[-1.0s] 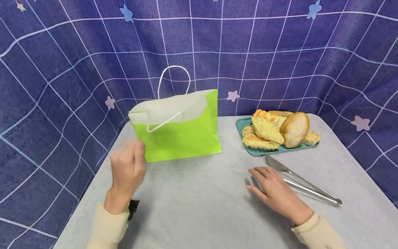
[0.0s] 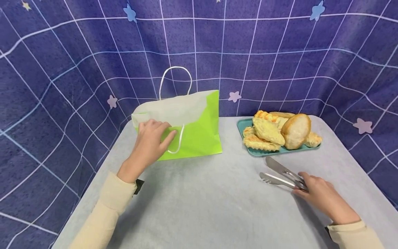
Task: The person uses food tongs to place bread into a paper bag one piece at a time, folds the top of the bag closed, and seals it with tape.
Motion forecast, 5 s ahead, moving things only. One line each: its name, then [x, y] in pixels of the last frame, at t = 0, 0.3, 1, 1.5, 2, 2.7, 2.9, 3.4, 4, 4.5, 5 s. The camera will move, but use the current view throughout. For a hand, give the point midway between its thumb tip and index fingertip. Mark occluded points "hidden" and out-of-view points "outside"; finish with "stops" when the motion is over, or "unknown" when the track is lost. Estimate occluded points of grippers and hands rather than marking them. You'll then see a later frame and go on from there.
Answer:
metal tongs: [291, 179] [290, 176] [299, 143] [290, 147] [289, 146] [284, 136] [278, 132] [250, 121] [217, 115] [213, 116] [226, 117]
pale yellow oval bread: [268, 131] [268, 131] [268, 131] [268, 131] [266, 130] [257, 116] [249, 111] [215, 103] [184, 103] [185, 116] hidden
left hand: [170, 132] [167, 133] [166, 135] [164, 136] [165, 138] [164, 139] [164, 139] [165, 141] stops
right hand: [291, 185] [289, 185] [299, 152] [291, 154] [287, 152] [285, 144] [278, 140] [251, 128] [224, 122] [217, 123] [229, 124]

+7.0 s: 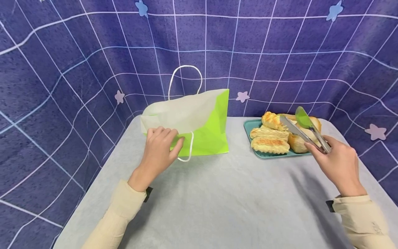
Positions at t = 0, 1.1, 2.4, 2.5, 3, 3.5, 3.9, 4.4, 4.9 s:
metal tongs: [311, 135] [336, 151] [330, 154] [330, 154] [333, 152] [333, 146] [327, 141] [321, 135] [310, 126]
round golden bun: [303, 136] [303, 136] [303, 134] [303, 134] [306, 133] [305, 126] [298, 121] [289, 110] [272, 95]
right hand: [307, 143] [335, 160] [327, 162] [327, 162] [329, 161] [329, 158] [324, 150] [319, 145] [306, 136]

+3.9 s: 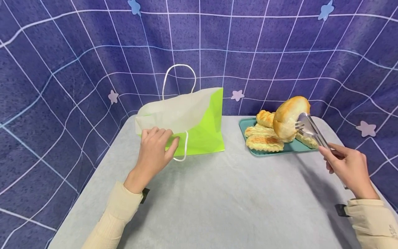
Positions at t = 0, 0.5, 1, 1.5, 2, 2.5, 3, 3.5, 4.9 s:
metal tongs: [319, 138] [313, 133] [303, 124] [267, 112] [233, 107] [230, 111] [232, 115] [243, 114] [279, 129]
round golden bun: [291, 119] [282, 109] [265, 93] [224, 82] [191, 84] [189, 96] [191, 109] [179, 131] [179, 131]
right hand: [317, 147] [311, 143] [299, 134] [264, 119] [234, 115] [229, 117] [232, 121] [243, 121] [278, 136]

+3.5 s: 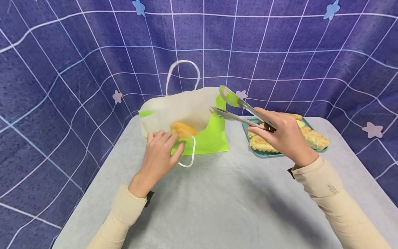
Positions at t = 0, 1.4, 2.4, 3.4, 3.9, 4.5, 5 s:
metal tongs: [248, 114] [283, 129] [289, 144] [291, 151] [289, 151] stops
right hand: [247, 121] [282, 137] [287, 148] [288, 154] [284, 152] stops

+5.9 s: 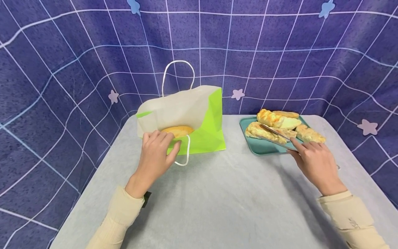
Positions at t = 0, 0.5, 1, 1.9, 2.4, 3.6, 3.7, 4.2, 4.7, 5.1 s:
metal tongs: [288, 143] [283, 138] [273, 131] [226, 112] [215, 111] [220, 114] [223, 115] [251, 119] [272, 126] [285, 132]
crimped browned pastry: [266, 133] [259, 128] [244, 115] [193, 98] [183, 99] [178, 131] stops
right hand: [285, 145] [278, 140] [267, 131] [223, 114] [211, 113] [217, 116] [220, 116] [248, 120] [267, 128] [281, 134]

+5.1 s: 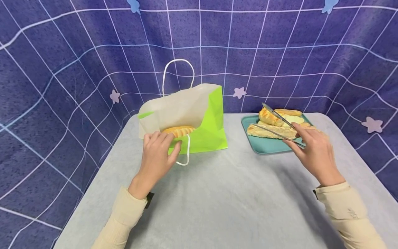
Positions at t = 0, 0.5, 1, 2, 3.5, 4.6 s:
metal tongs: [287, 131] [299, 135] [303, 138] [308, 140] [308, 140] [306, 133]
long flat pastry: [272, 131] [272, 131] [272, 131] [272, 131] [270, 129] [250, 124]
right hand: [283, 133] [298, 139] [301, 143] [306, 144] [309, 147] [303, 136]

